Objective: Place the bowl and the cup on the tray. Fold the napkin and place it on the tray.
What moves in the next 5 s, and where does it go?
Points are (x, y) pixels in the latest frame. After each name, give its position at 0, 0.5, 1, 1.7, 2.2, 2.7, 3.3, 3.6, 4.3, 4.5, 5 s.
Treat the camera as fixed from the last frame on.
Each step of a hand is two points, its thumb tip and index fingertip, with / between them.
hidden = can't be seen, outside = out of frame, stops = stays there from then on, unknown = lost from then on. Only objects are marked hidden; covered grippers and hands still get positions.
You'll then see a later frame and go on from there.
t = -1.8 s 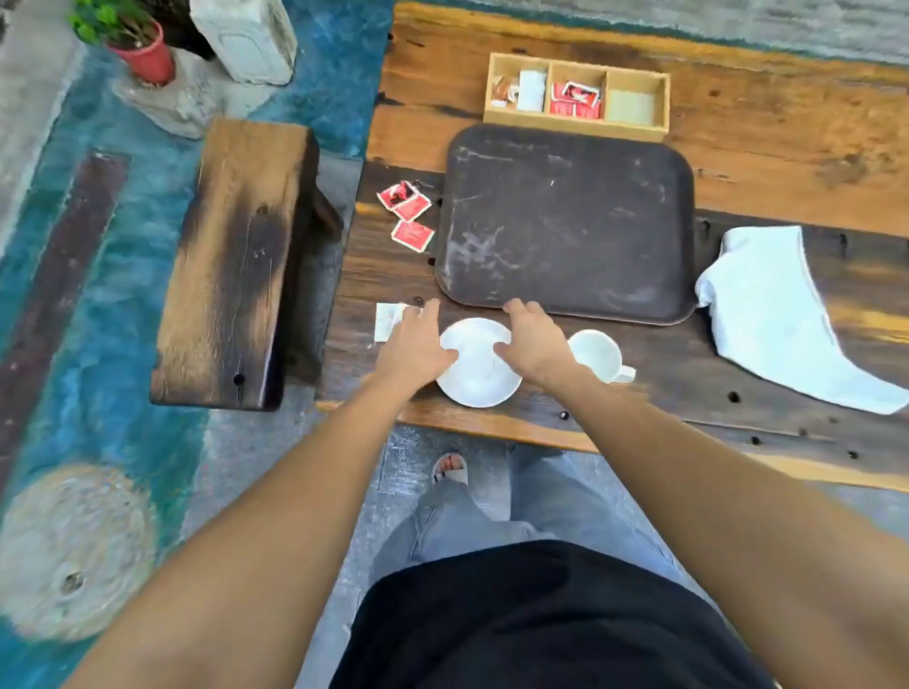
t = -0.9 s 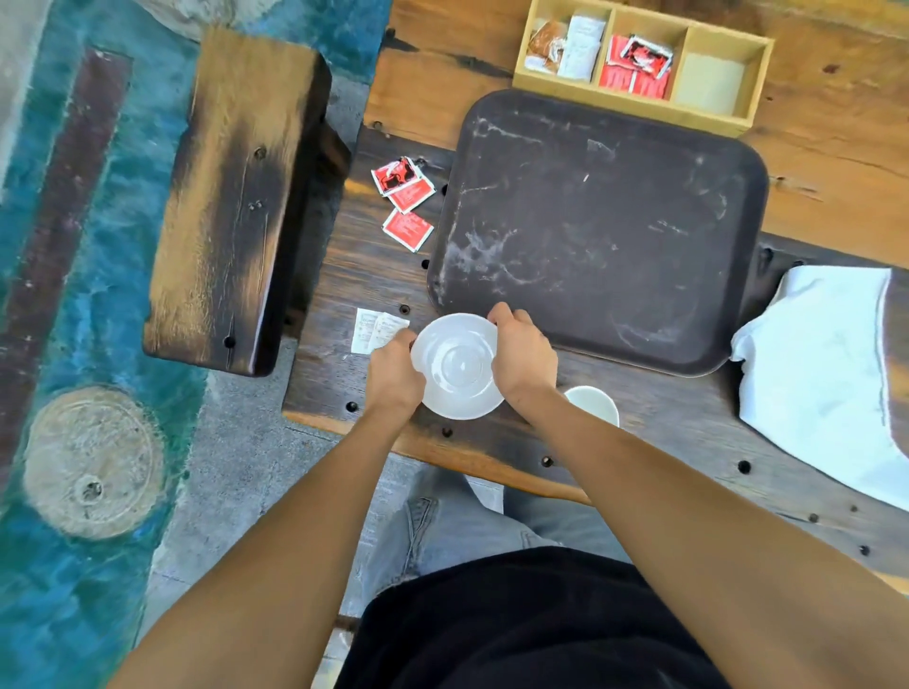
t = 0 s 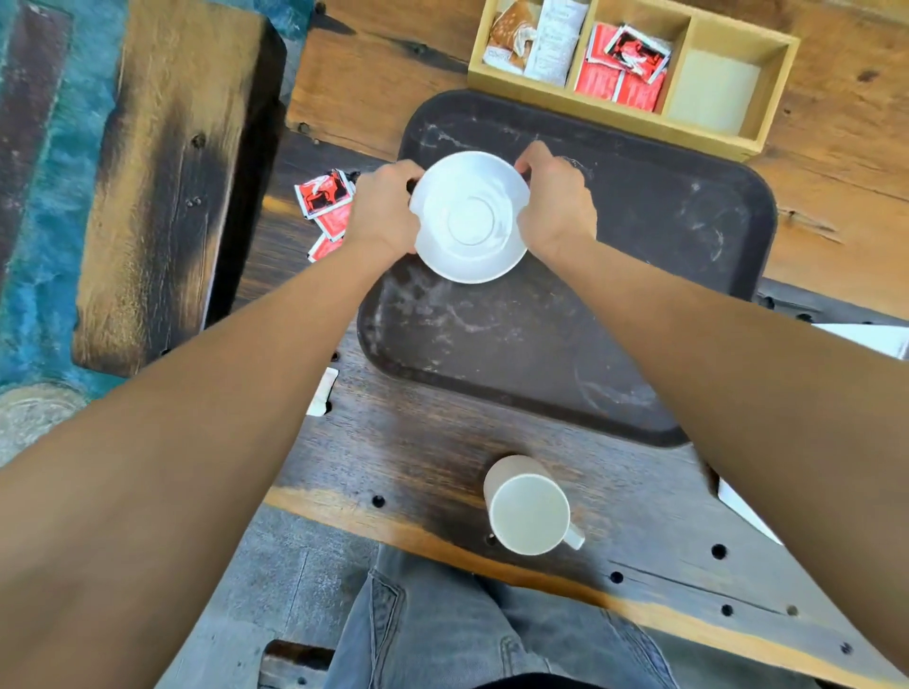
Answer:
white cup: (527, 507) (527, 507) (527, 507) (524, 505) (503, 416) (475, 200) stops
left hand: (412, 218)/(423, 186) (409, 211)/(402, 162) (403, 321)/(400, 262) (413, 339)/(403, 269) (415, 336)/(404, 266) (415, 335)/(403, 264) (410, 338)/(404, 263) (410, 344)/(405, 267) (529, 452)/(549, 385) (587, 478)/(609, 413) (787, 412)/(750, 409)
right hand: (539, 206)/(526, 171) (537, 206)/(529, 168) (557, 315)/(562, 286) (561, 530)/(551, 493) (547, 439)/(528, 410) (505, 227)/(505, 227) (492, 217)/(522, 207) (546, 309)/(570, 284) (672, 513)/(698, 484) (692, 516)/(716, 480) (776, 524)/(776, 511)

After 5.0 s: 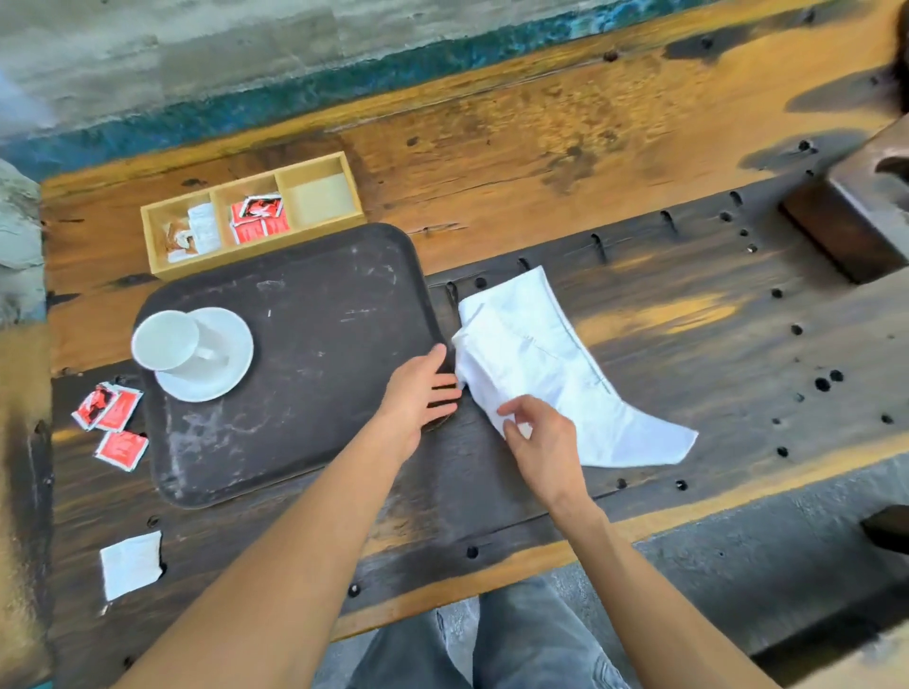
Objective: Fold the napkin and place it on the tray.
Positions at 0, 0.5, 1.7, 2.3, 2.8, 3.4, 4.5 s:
white cloth napkin: (547, 376) (556, 378) (522, 398) (450, 304) (314, 204) (203, 115) (353, 350)
left hand: (446, 348)/(445, 360) (484, 364)/(475, 381) (475, 331)/(460, 322) (294, 183)/(303, 186) (11, 106)/(30, 103) outside (169, 394)/(176, 382)
right hand: (512, 426)/(501, 417) (525, 440)/(514, 419) (472, 310)/(482, 313) (553, 321)/(562, 320) (509, 120)/(518, 139) outside (499, 305)/(496, 302)

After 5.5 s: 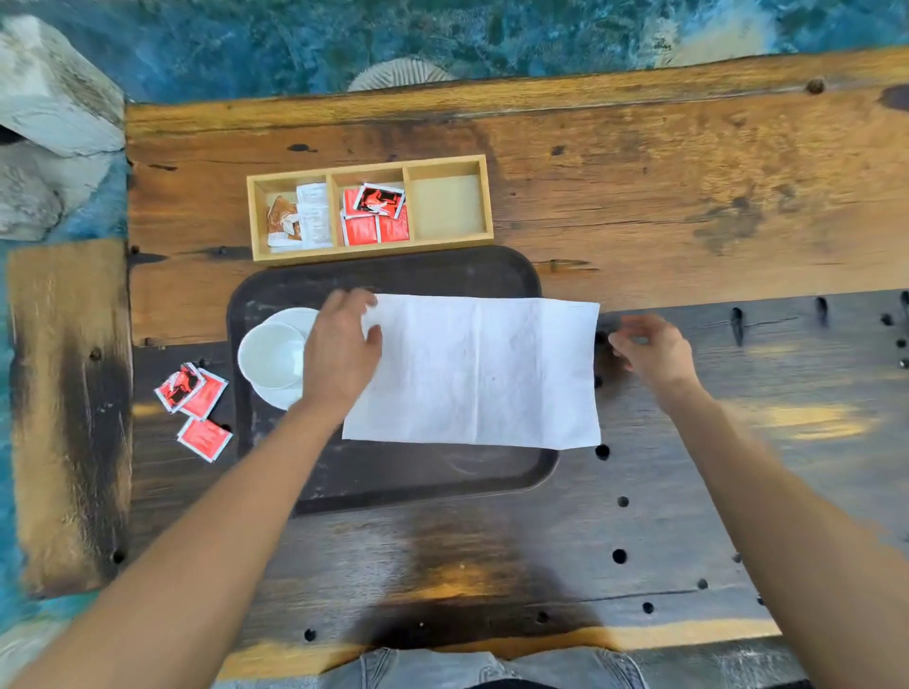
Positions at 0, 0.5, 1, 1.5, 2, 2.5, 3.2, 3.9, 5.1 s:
white cloth napkin: (474, 371) (473, 375) (482, 385) (489, 409) (497, 434) (504, 442) (540, 450) (536, 456) (470, 467)
left hand: (368, 330)/(371, 308) (348, 432)/(340, 431) (366, 445)/(356, 444) (363, 484)/(354, 484) (376, 505)/(371, 504) (378, 504)/(370, 501) (596, 364)/(610, 380) (535, 322)/(551, 332) (393, 410)/(397, 404)
right hand: (613, 337)/(618, 328) (592, 438)/(596, 441) (617, 440)/(627, 441) (620, 455)/(625, 460) (626, 476)/(642, 484) (638, 462)/(644, 455) (660, 432)/(666, 417) (655, 482)/(668, 473) (450, 569)/(444, 554)

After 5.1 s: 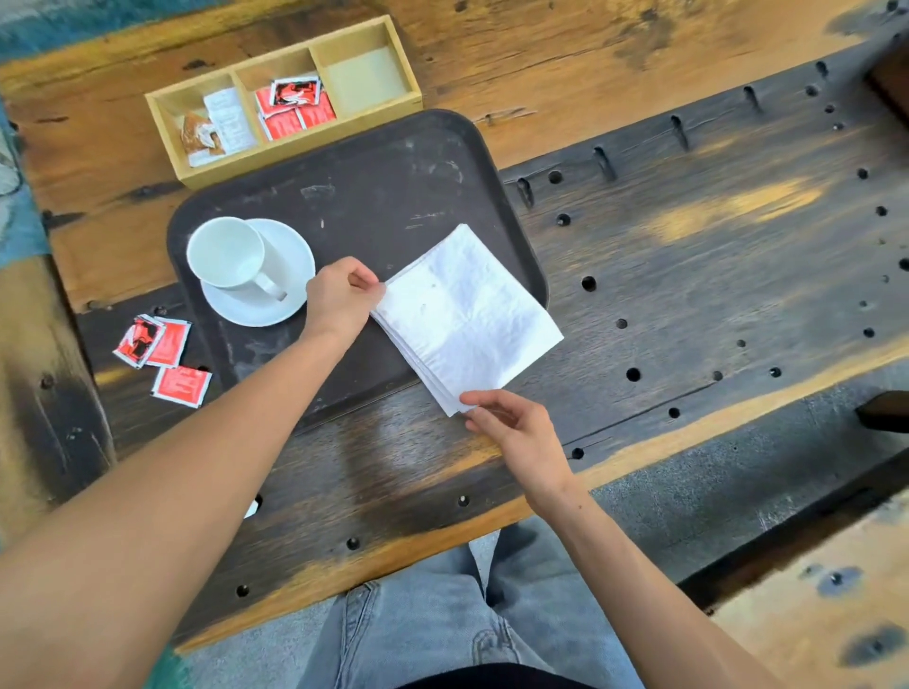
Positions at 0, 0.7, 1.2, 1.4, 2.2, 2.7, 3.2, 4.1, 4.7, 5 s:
white cloth napkin: (464, 317) (459, 323) (455, 320) (454, 325) (469, 324) (467, 331) (471, 255) (466, 284) (470, 288) (477, 293)
left hand: (371, 293)/(374, 286) (358, 301)/(363, 295) (355, 315)/(360, 309) (357, 316)/(358, 307) (367, 343)/(373, 332) (442, 245)/(472, 225) (410, 200)/(418, 197) (392, 313)/(399, 312) (437, 256)/(451, 241) (507, 271)/(518, 246)
right hand: (473, 412)/(462, 400) (449, 409)/(455, 412) (447, 395)/(453, 404) (439, 402)/(436, 416) (512, 394)/(530, 400) (559, 298)/(562, 293) (551, 189)/(548, 190) (541, 307)/(536, 300) (543, 277)/(531, 265) (570, 265)/(560, 254)

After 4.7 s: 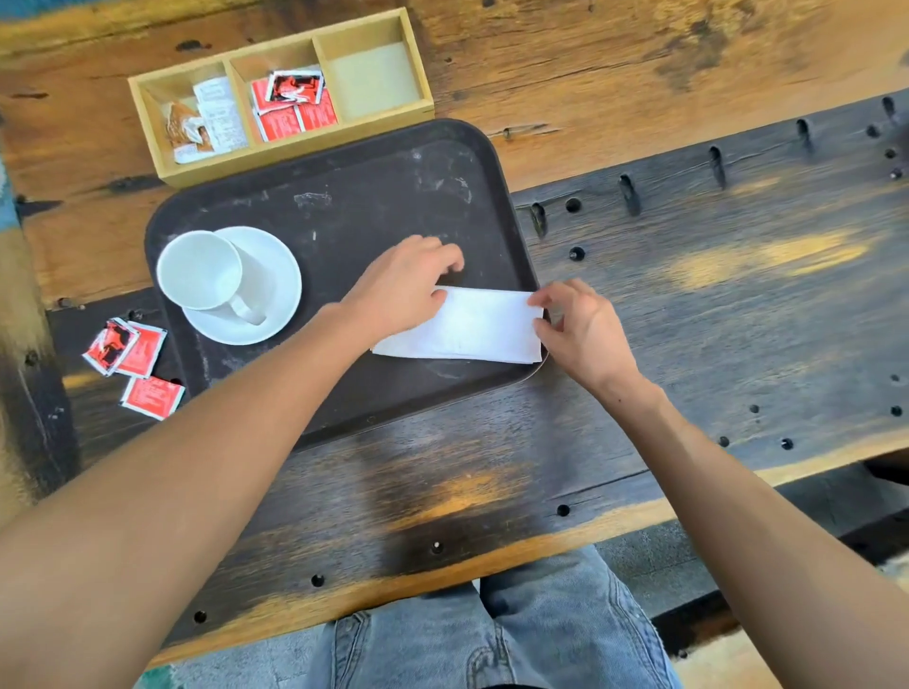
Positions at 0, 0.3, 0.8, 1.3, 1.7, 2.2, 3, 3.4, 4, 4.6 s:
white cloth napkin: (466, 325) (475, 328) (447, 244) (438, 217) (433, 224) (448, 246) (441, 266) (445, 309) (440, 317) (445, 330)
left hand: (433, 288)/(450, 271) (508, 309)/(524, 282) (471, 193)/(483, 179) (430, 232)/(431, 239) (384, 274)/(388, 254) (417, 243)/(406, 206) (410, 278)/(416, 238) (401, 288)/(408, 289) (407, 350)/(407, 296) (417, 371)/(416, 322)
right hand: (546, 322)/(535, 306) (578, 312)/(568, 298) (487, 229)/(494, 207) (470, 181)/(477, 178) (469, 175)/(470, 163) (456, 229)/(486, 217) (472, 277)/(461, 252) (477, 289)/(465, 271) (474, 300)/(464, 317) (473, 349)/(496, 333)

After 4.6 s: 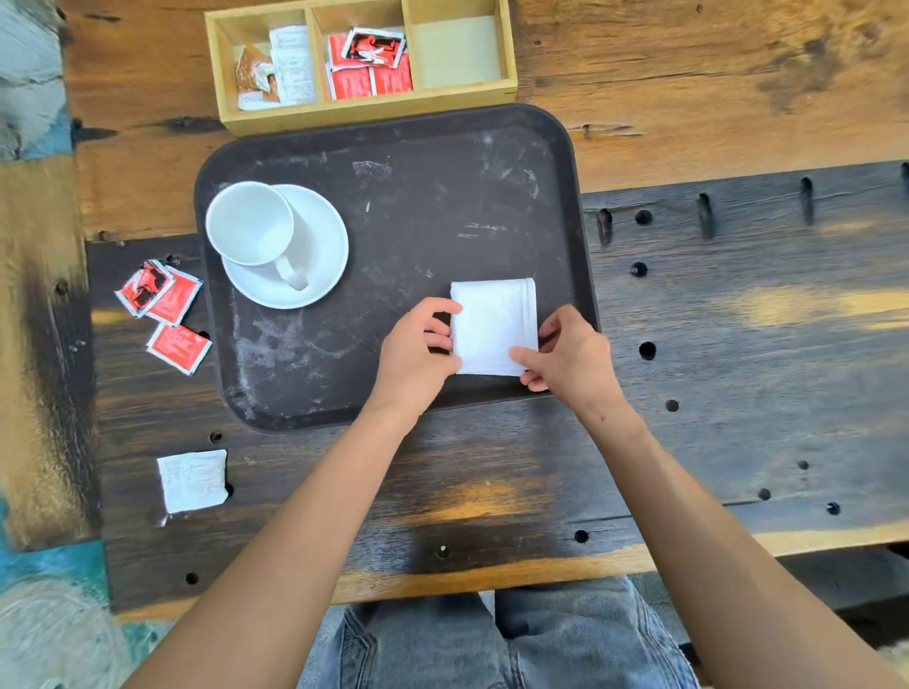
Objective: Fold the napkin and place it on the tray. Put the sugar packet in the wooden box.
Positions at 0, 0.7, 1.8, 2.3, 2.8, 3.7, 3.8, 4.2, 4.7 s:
white saucer: (287, 249) (287, 249) (275, 250) (305, 228) (324, 214) stops
white cup: (256, 227) (256, 227) (252, 228) (293, 199) (310, 183) stops
white cloth napkin: (493, 327) (495, 215) (482, 202) (482, 202) (482, 202) (488, 213) (487, 214) (486, 216) (479, 219)
left hand: (454, 366)/(462, 314) (453, 253)/(453, 210) (265, 301)/(239, 277) (288, 274)/(266, 241) (303, 264)/(274, 238) (448, 237)/(441, 223) (458, 237)/(446, 200) (450, 273)/(434, 219) (261, 437)/(250, 406)
right hand: (514, 351)/(541, 338) (521, 227)/(538, 225) (288, 283)/(300, 213) (349, 216)/(319, 157) (375, 209)/(359, 134) (523, 233)/(533, 238) (524, 230)/(535, 236) (528, 227)/(543, 235) (338, 399)/(318, 391)

